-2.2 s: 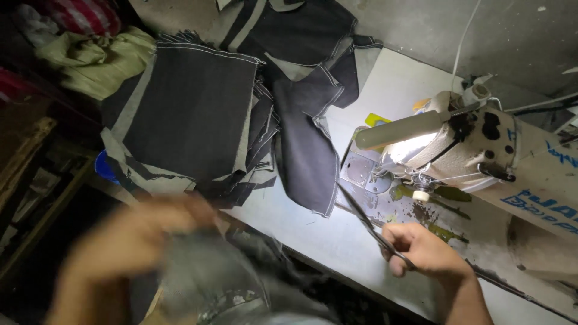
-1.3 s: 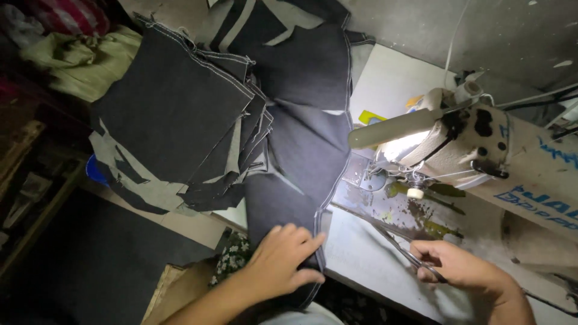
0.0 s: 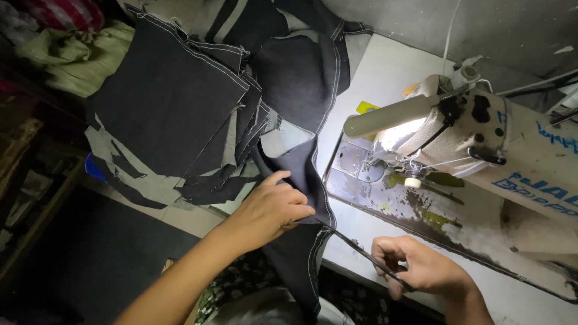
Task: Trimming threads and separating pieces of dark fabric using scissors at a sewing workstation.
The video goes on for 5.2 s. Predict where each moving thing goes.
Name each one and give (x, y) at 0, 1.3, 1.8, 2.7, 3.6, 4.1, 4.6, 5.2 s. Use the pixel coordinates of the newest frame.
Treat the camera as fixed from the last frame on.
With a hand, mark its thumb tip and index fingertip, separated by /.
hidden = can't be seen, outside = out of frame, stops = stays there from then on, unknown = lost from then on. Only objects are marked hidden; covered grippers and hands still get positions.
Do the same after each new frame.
metal scissors: (372, 258) (372, 229) (391, 235) (383, 229) (367, 209) (387, 229) (358, 217) (370, 236)
dark denim piece: (294, 185) (171, 239) (168, 72) (190, 78) stops
dark denim piece: (298, 81) (298, 81) (298, 81) (286, 234) (286, 234) (330, 243) hidden hidden
dark denim piece: hidden (290, 59) (290, 59) (290, 59) (290, 59) (306, 167) (289, 226) (188, 159)
left hand: (283, 214)/(293, 222) (121, 207)/(137, 174) (240, 69)/(253, 40) (304, 284)/(301, 232) (317, 229)/(314, 222) (302, 210)/(329, 218) (289, 286)/(317, 285) (163, 98)/(128, 44)
right hand: (396, 285)/(389, 273) (389, 265)/(389, 254) (405, 271)/(398, 264) (397, 256)/(412, 246) (379, 227)/(393, 216) (407, 269)/(410, 246) (367, 236)/(377, 236) (391, 255)/(394, 253)

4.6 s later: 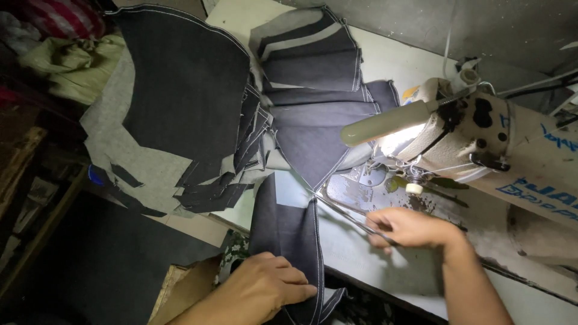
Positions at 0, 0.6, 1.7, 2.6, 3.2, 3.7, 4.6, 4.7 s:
metal scissors: (359, 223) (372, 241) (388, 242) (346, 220) (363, 223) (399, 261) (355, 252) (368, 260)
dark denim piece: (284, 239) (183, 171) (179, 112) stops
dark denim piece: (312, 149) (312, 149) (300, 16) (259, 231) (300, 228) hidden hidden hidden
dark denim piece: hidden hidden hidden (309, 137) (309, 142) (259, 290) (184, 273) (170, 202)
left hand: (289, 296)/(318, 295) (156, 110)/(120, 56) outside (288, 285)/(288, 270) (292, 183)/(315, 187) (211, 307)/(263, 320) (136, 224)/(157, 203) (117, 116)/(112, 92)
right hand: (369, 242)/(380, 242) (394, 261)/(397, 259) (395, 276)/(409, 271) (354, 236)/(371, 230) (382, 257)/(384, 242) (417, 298)/(418, 297) (371, 302)/(376, 280) (385, 305)/(388, 286)

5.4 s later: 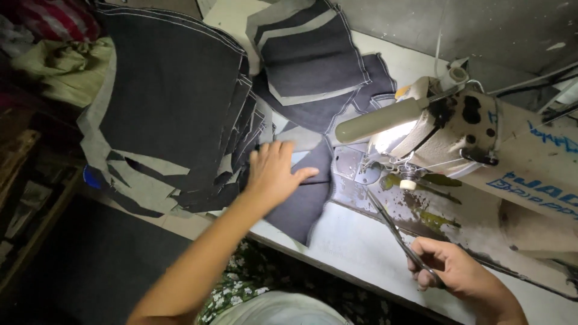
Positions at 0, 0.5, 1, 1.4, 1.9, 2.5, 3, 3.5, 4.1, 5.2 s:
metal scissors: (400, 239) (372, 263) (343, 232) (356, 252) (372, 245) (357, 223) (365, 238) (377, 240) (297, 209) (319, 212)
dark denim piece: (298, 194) (269, 245) (290, 245) (298, 255) hidden hidden hidden hidden hidden hidden
dark denim piece: (307, 112) (307, 112) (307, 112) (280, 200) (264, 217) (182, 199) (167, 105) stops
dark denim piece: hidden hidden (307, 117) (307, 117) (307, 117) (307, 117) (321, 112) (260, 256) (236, 256) (279, 295)
dark denim piece: hidden hidden hidden (303, 53) (303, 53) (303, 53) (303, 53) (303, 53) (303, 53) (244, 228)
left hand: (321, 175)/(298, 151) (261, 256)/(268, 251) (287, 237)/(286, 166) (291, 241)/(294, 250) (263, 267)/(290, 271) (176, 166)/(166, 164) (340, 155)/(325, 148) (238, 219)/(263, 179) (199, 234)/(208, 225) (252, 276)/(266, 265)
right hand: (411, 274)/(418, 269) (381, 289)/(387, 276) (367, 265)/(361, 253) (389, 286)/(379, 277) (385, 266)/(396, 264) (374, 260)/(380, 252) (379, 271)/(390, 268) (395, 269)/(388, 273) (314, 232)/(310, 242) (335, 233)/(336, 242)

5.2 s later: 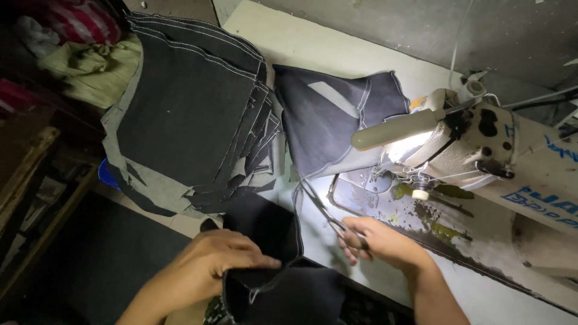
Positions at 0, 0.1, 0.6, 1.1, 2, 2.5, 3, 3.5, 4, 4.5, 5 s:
metal scissors: (331, 218) (322, 208) (353, 237) (385, 246) (323, 231) (318, 256) (393, 265) (371, 239) (393, 255) (405, 257) (410, 267)
dark denim piece: (262, 230) (262, 234) (197, 163) (200, 93) (200, 93) (200, 93) (200, 93) (200, 93) hidden hidden hidden
dark denim piece: (321, 131) (321, 131) (321, 131) (330, 134) (257, 236) (291, 260) (306, 303) hidden hidden hidden hidden
dark denim piece: hidden hidden hidden hidden (310, 148) (314, 187) (281, 223) (269, 237) (184, 109) (212, 100) (212, 100)
dark denim piece: hidden hidden hidden hidden hidden hidden (333, 169) (333, 169) (333, 169) (326, 185) (289, 229)
left hand: (266, 278)/(280, 267) (260, 281)/(277, 275) (138, 139)/(136, 99) (298, 175)/(329, 161) (256, 310)/(283, 309) (290, 222)/(318, 195) (251, 274)/(287, 265) (238, 283)/(275, 283) (127, 58)/(111, 16) (372, 236)/(379, 193) (299, 274)/(315, 278)
right hand: (345, 240)/(347, 249) (342, 233)/(342, 235) (368, 281)/(369, 266) (397, 284)/(392, 279) (334, 254)/(344, 251) (350, 287)/(345, 279) (402, 298)/(416, 296) (378, 272)/(390, 259) (400, 293)/(409, 286) (408, 284)/(408, 280) (416, 290)/(435, 285)

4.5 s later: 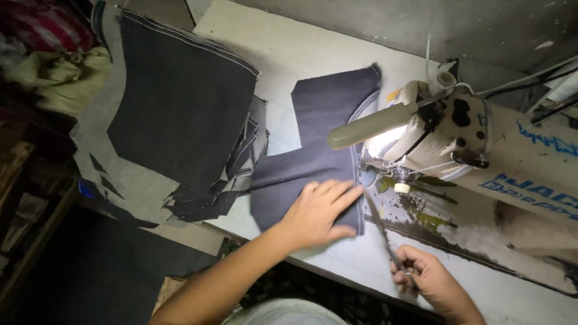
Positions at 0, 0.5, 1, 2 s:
metal scissors: (390, 250) (395, 259) (343, 234) (432, 267)
dark denim piece: (303, 185) (269, 232) (268, 246) hidden
dark denim piece: (332, 101) (332, 101) (332, 101) (178, 107)
left hand: (354, 232)/(359, 189) (284, 276)/(300, 279) (268, 243)/(277, 231) (121, 75)/(67, 19)
right hand: (394, 276)/(393, 273) (402, 282)/(420, 275) (369, 261)/(359, 250) (419, 279)/(439, 285)

